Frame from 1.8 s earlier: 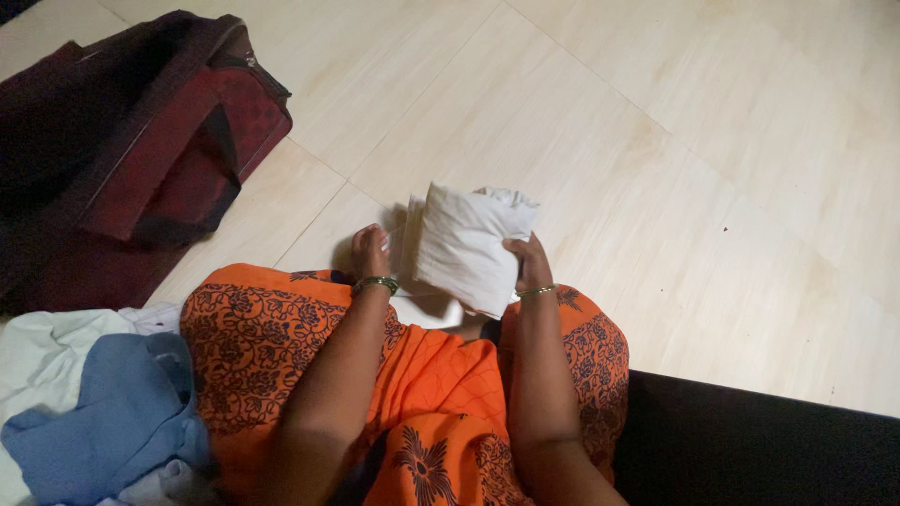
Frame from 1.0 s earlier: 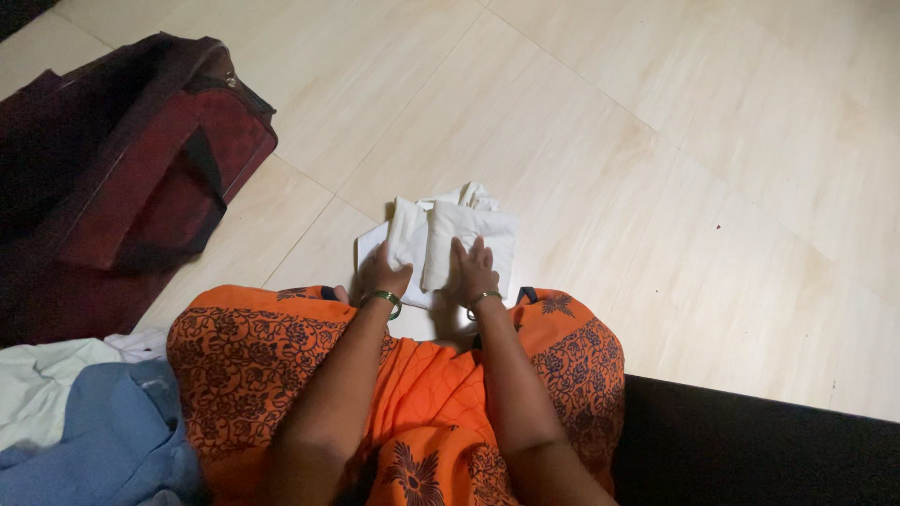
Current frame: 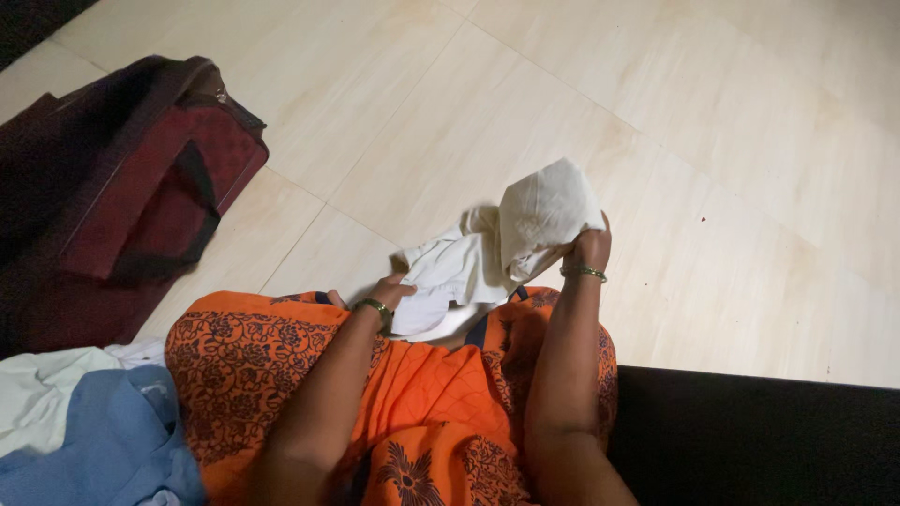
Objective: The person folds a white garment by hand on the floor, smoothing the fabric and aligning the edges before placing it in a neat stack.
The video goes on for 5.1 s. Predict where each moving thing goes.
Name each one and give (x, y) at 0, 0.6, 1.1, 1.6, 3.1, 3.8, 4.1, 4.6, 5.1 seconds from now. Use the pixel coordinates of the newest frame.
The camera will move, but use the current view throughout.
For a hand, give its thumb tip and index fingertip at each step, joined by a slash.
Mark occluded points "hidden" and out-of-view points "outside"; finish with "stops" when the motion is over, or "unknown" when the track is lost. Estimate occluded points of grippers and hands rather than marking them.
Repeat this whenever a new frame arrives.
white long-sleeved shirt: (489, 253) (423, 273) (416, 262) (451, 252) (417, 218) (456, 251) (427, 255) (427, 221) (464, 136)
left hand: (415, 289)/(416, 282) (466, 354)/(460, 353) (408, 269)/(392, 259) (346, 209)/(333, 201) (315, 236)/(313, 225) (268, 256)/(274, 242) (148, 207)/(155, 213) (205, 133)/(207, 127) (162, 135)/(176, 119)
right hand: (586, 217)/(584, 202) (461, 183)/(477, 155) (446, 324)/(451, 290) (552, 259)/(554, 238) (448, 264)/(445, 256) (643, 235)/(637, 238) (732, 234)/(719, 238) (671, 168)/(673, 171) (892, 178)/(886, 178)

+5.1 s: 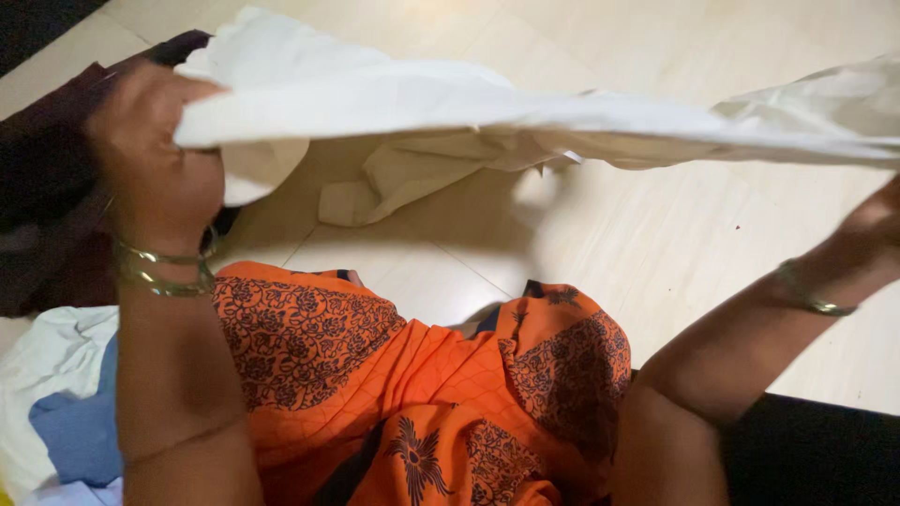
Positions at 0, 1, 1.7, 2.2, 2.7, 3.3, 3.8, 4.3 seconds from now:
white long-sleeved shirt: (478, 119) (456, 207) (499, 243) (462, 248) (475, 254) (535, 320) (477, 167) (504, 127)
left hand: (196, 112)/(209, 96) (486, 339)/(496, 307) (402, 263)/(388, 258) (311, 254)/(307, 246) (435, 325)/(444, 288) (407, 262)/(408, 253) unknown
right hand: outside (455, 333)/(447, 287) (653, 325)/(658, 299) (533, 362)/(533, 296) (500, 354)/(492, 339) (602, 469)/(578, 450) (713, 131)/(724, 120) (798, 217)/(804, 197)

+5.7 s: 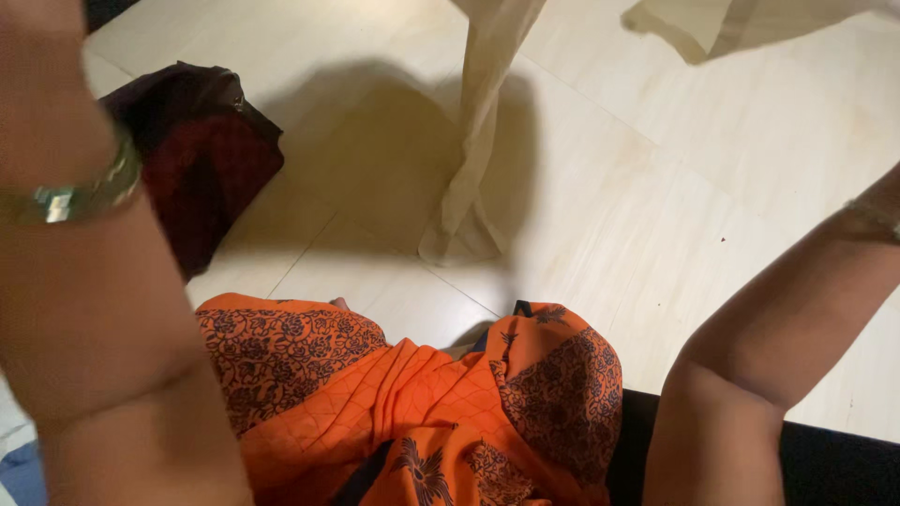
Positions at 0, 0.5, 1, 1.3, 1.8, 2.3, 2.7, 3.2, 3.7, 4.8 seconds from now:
white long-sleeved shirt: hidden (510, 156) (493, 187) (490, 186) (500, 190) (489, 197) stops

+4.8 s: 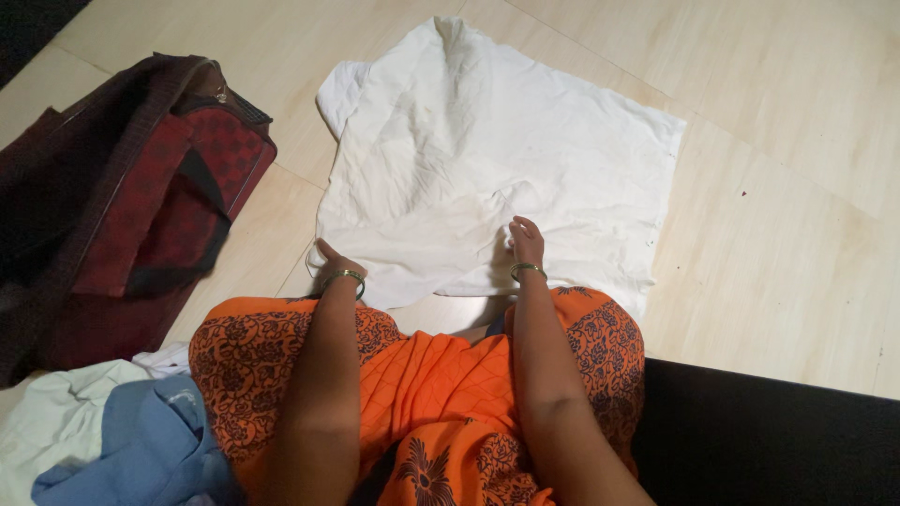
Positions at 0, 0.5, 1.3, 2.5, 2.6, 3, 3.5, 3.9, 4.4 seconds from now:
white long-sleeved shirt: (492, 171) (492, 169) (488, 170) (475, 162) (473, 161) (472, 161) (453, 139) (465, 152) (479, 165)
left hand: (362, 272)/(312, 241) (353, 268)/(314, 235) (347, 255)/(291, 256) (300, 216)/(284, 213) (301, 218)/(287, 216) (304, 213)/(292, 216) (273, 203)/(257, 207) (330, 230)/(303, 232) (362, 253)/(304, 237)
right hand: (512, 223)/(515, 217) (527, 224)/(530, 216) (480, 242)/(493, 219) (537, 256)/(534, 248) (543, 259)/(541, 252) (541, 243)/(546, 238) (520, 198)/(512, 174) (569, 252)/(572, 252) (591, 289)/(594, 291)

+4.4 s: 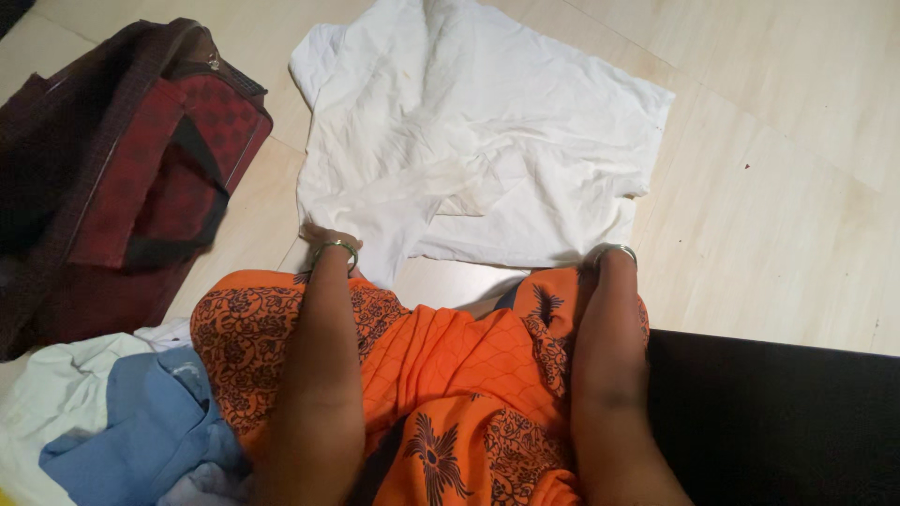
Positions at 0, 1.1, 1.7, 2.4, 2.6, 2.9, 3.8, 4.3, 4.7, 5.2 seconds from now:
left hand: (359, 236)/(299, 221) (318, 226)/(275, 214) (338, 249)/(299, 218) (327, 242)/(313, 213) (326, 237)/(332, 216) (307, 233)/(312, 219) (318, 179)/(319, 172) (348, 172)/(324, 142) (340, 194)/(271, 180) (337, 179)/(321, 176)
right hand: (591, 267)/(594, 269) (522, 193)/(525, 185) (486, 202)/(487, 186) (491, 250)/(493, 227) (493, 251)/(488, 238) (560, 226)/(565, 223) (633, 242)/(638, 238) (631, 233)/(644, 233) (537, 209)/(543, 183) (475, 236)/(460, 209)

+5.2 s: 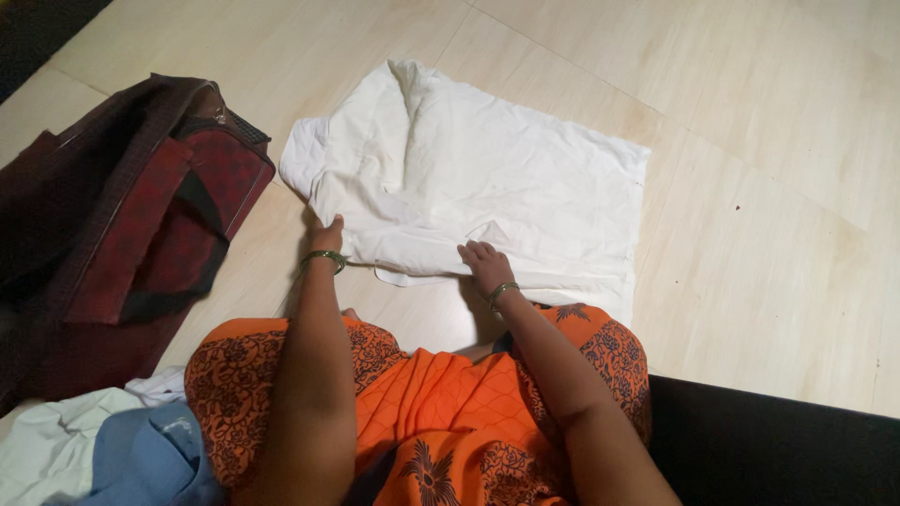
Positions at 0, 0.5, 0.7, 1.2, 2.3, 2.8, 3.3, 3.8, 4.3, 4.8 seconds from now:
white long-sleeved shirt: (471, 190) (462, 196) (452, 205) (412, 222) (442, 56) (432, 201) (430, 201) (431, 204) stops
left hand: (341, 217)/(325, 213) (321, 212)/(312, 206) (308, 213)/(305, 202) (243, 233)/(238, 218) (185, 62)/(145, 13) (292, 271)/(281, 271) (282, 283)/(258, 275) (308, 261)/(267, 236) (358, 251)/(346, 205) (356, 271)/(339, 233)
right hand: (475, 272)/(460, 246) (468, 274)/(457, 261) (458, 284)/(448, 263) (496, 270)/(481, 249) unknown

